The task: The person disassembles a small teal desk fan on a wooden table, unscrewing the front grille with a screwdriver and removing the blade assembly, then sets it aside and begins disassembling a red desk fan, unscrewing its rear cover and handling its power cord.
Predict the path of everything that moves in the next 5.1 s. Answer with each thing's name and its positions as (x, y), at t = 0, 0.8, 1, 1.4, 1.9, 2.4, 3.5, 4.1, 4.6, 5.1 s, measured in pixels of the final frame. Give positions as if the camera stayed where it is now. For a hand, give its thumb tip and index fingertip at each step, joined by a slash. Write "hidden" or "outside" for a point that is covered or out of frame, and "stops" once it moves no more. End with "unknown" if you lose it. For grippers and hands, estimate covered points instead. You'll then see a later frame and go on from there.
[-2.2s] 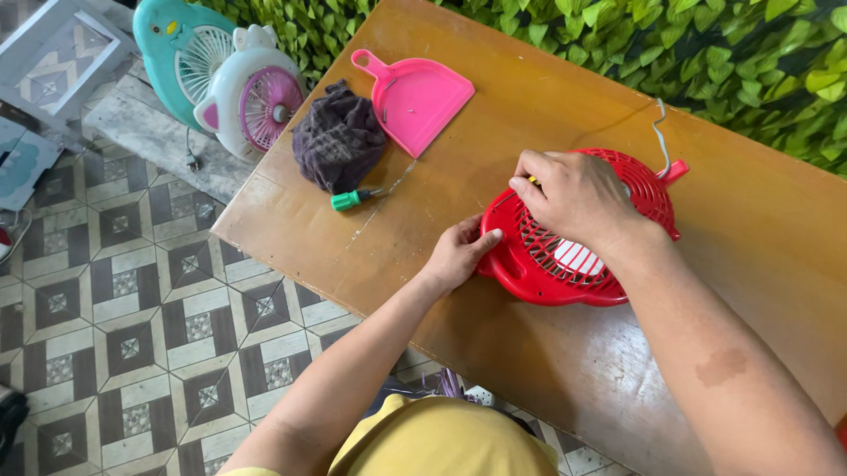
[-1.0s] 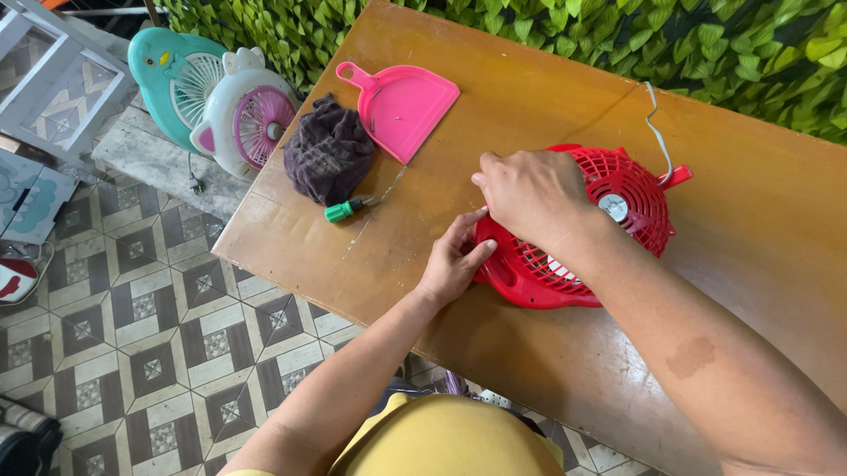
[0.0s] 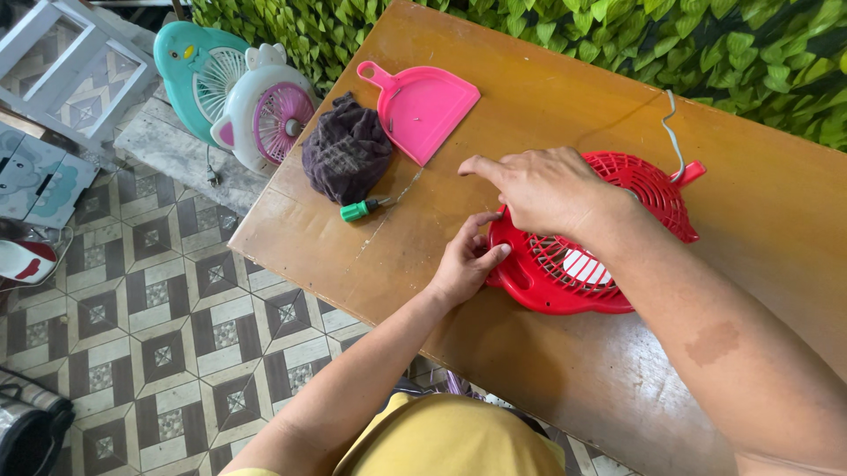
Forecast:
red desk fan: (592, 233) (591, 242) (593, 244) (594, 243) (586, 231) (583, 228) (580, 235) (571, 238) (580, 237) (586, 238)
left hand: (509, 245)/(503, 214) (511, 258)/(499, 212) (513, 260)/(502, 214) (513, 259)/(504, 217) (503, 239)/(494, 200) (503, 230)/(494, 194) (500, 246)/(488, 207) (491, 247)/(481, 209) (502, 247)/(493, 208) (509, 247)/(499, 205)
right hand: (506, 200)/(467, 165) (513, 197)/(513, 171) (516, 207)/(509, 175) (513, 211)/(493, 167) (498, 188)/(486, 162) (494, 186)/(498, 172) (494, 194)/(492, 171) (509, 198)/(501, 178) (496, 200)/(483, 183) (506, 188)/(500, 162)

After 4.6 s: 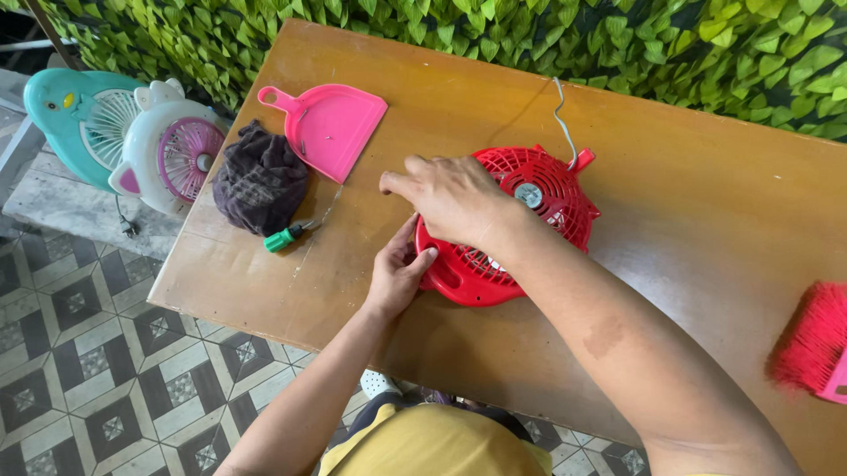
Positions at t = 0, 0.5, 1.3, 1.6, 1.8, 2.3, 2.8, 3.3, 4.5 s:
red desk fan: (506, 225) (510, 225) (512, 222) (509, 214) (505, 213) (508, 214) (507, 217) (499, 209) (509, 215)
yellow-handled screwdriver: hidden hidden hidden hidden hidden hidden (424, 194) hidden (491, 232)
left hand: (435, 247)/(422, 210) (441, 246)/(427, 207) (441, 248)/(425, 210) (433, 232)/(421, 201) (431, 230)/(418, 197) (437, 230)/(420, 196) (439, 231)/(422, 196) (425, 227)/(401, 205) (477, 294)/(444, 240)
right hand: (417, 204)/(401, 190) (423, 192)/(412, 168) (411, 201)/(420, 189) (414, 193)/(414, 183) (401, 186)/(410, 177) (404, 181)/(405, 170) (413, 180)/(403, 165) (394, 185)/(391, 164) (469, 227)/(481, 218)

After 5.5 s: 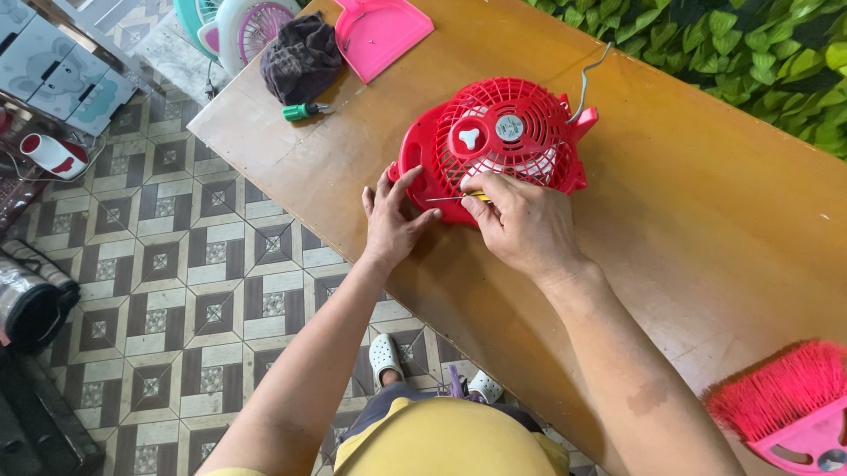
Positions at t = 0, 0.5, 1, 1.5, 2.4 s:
right hand: (465, 198)/(471, 189) (458, 183)/(471, 180) (442, 198)/(458, 196) (436, 199)/(456, 193) (429, 202)/(427, 172)

